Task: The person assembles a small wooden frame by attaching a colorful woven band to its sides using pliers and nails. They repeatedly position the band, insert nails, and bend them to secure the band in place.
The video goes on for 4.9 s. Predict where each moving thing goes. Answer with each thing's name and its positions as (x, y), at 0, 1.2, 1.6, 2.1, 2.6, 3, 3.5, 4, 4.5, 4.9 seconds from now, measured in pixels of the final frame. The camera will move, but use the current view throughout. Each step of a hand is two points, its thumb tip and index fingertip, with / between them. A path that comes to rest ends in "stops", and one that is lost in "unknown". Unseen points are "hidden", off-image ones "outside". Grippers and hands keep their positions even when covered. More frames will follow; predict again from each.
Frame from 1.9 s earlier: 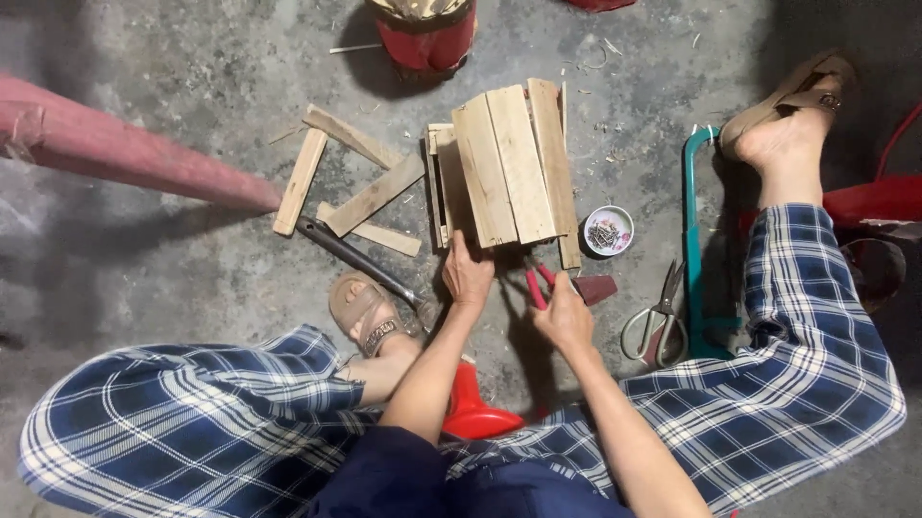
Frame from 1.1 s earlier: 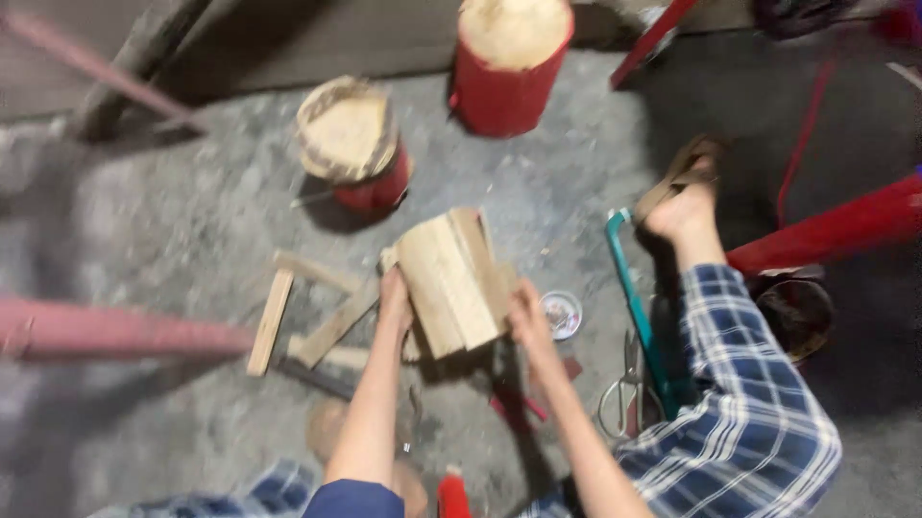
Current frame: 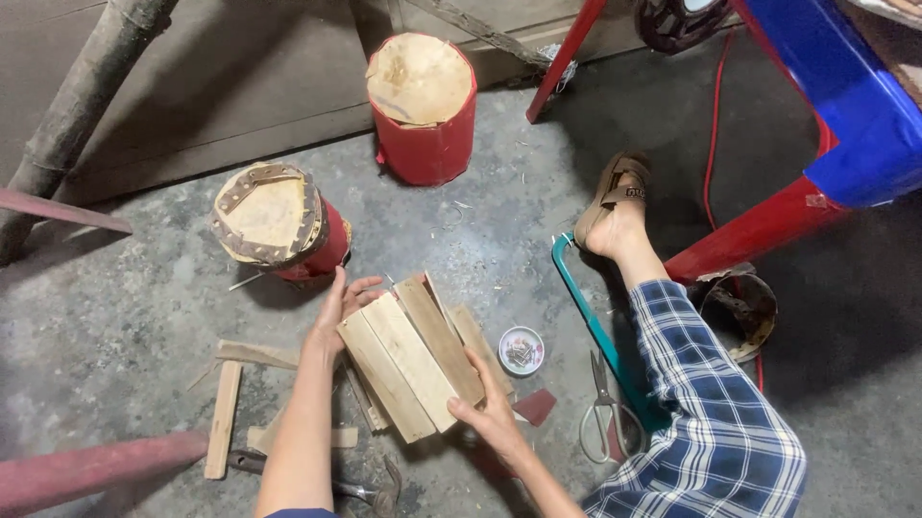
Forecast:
wooden slat frame with woven rings: (409, 357) (428, 396) (426, 326) (429, 321) (409, 320) (400, 327) (400, 332) (402, 328) stops
narrow wooden slat: hidden hidden hidden (406, 428) (406, 428) (406, 428) (394, 423) (417, 400) (405, 386) (404, 388)
left hand: (336, 268)/(380, 280) (394, 345)/(402, 324) (386, 352)/(391, 345) (373, 340)/(388, 346) (355, 336)/(385, 348) (332, 367)/(337, 357) (330, 409)/(352, 386) (431, 388)/(422, 369) (427, 368)/(421, 360) (427, 367)/(407, 366)
right hand: (448, 405)/(467, 350) (458, 430)/(473, 357) (478, 321)/(462, 321) (491, 309)/(470, 315) (464, 339)/(437, 312) (450, 341)/(430, 312) (451, 345)/(432, 313) (461, 345)/(433, 313) (463, 345)/(434, 313) (437, 327)/(439, 304)

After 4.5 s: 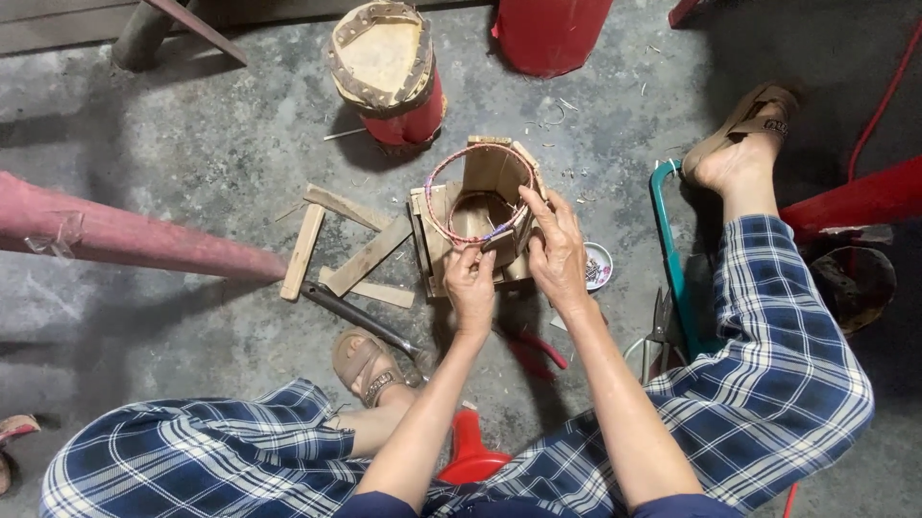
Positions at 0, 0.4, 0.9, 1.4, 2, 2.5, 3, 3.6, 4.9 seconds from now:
wooden slat frame with woven rings: (484, 200) (484, 200) (491, 207) (494, 179) (503, 209) (499, 219) stops
red-handled pliers: (532, 348) (532, 348) (532, 348) (532, 348) (532, 348) (532, 348) (516, 341) (533, 314) (508, 293)
narrow wooden slat: (474, 252) (474, 250) (467, 257) (437, 204) (453, 219) (452, 230) stops
left hand: (492, 255)/(489, 245) (494, 252)/(476, 246) (470, 244)/(472, 258) (481, 266)/(468, 246) (480, 273)/(469, 254) (485, 277)/(469, 261) (485, 282)/(474, 263) (481, 279)/(473, 266) (478, 279)/(473, 272)
right hand: (537, 233)/(520, 189) (518, 206)/(526, 183) (522, 228)/(538, 201) (524, 254)/(553, 217) (516, 263)/(549, 243) (514, 268)/(550, 240) (527, 371)/(536, 331) (530, 339)/(547, 311) (510, 301)/(531, 298)

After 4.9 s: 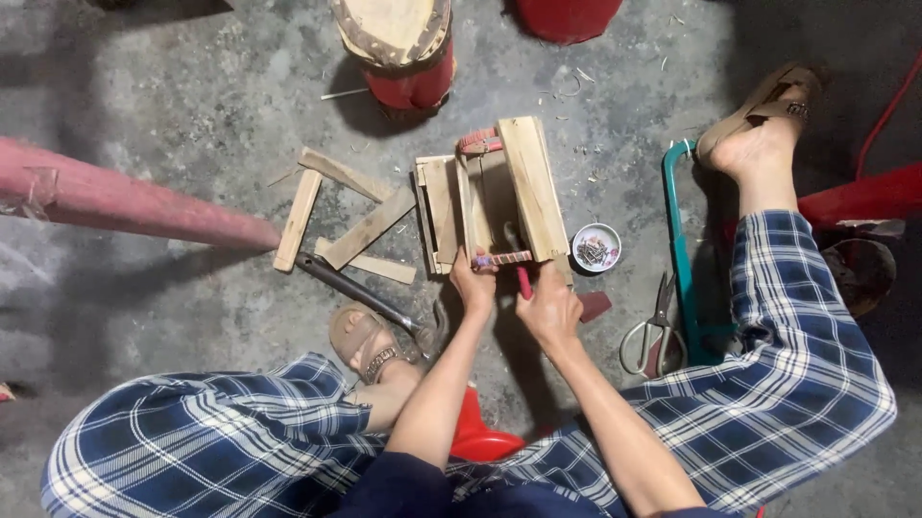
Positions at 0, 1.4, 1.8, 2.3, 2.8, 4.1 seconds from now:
wooden slat frame with woven rings: (513, 196) (525, 190) (533, 189) (525, 187) (516, 175) (534, 171)
red-handled pliers: (524, 276) (538, 317) (547, 325) stops
narrow wooden slat: (465, 209) (473, 203) (481, 195) (473, 198) (464, 199) (474, 193)
left hand: (487, 260)/(482, 252) (494, 257)/(489, 252) (497, 258)/(494, 242) (494, 254)/(493, 240) (498, 250)/(489, 232) (502, 203)/(507, 215)
right hand: (521, 284)/(542, 281) (542, 341)/(556, 318) (560, 268)/(595, 240) (554, 250)/(572, 230) (552, 243)/(570, 220) (577, 201)/(595, 185)

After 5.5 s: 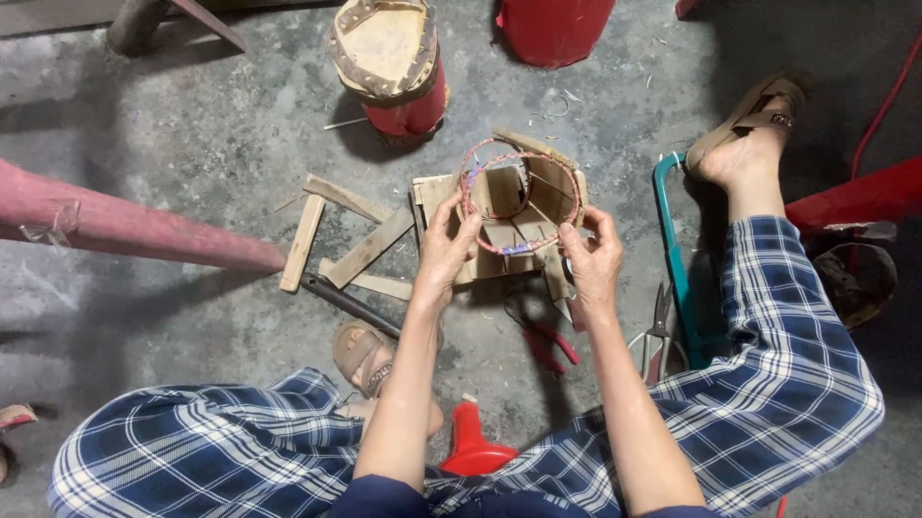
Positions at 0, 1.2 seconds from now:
wooden slat frame with woven rings: (523, 194) (510, 211)
narrow wooden slat: (468, 199) (465, 222)
left hand: (481, 215)/(464, 192) (478, 269)/(459, 228)
right hand: (561, 222)/(578, 208) (534, 258)/(556, 223)

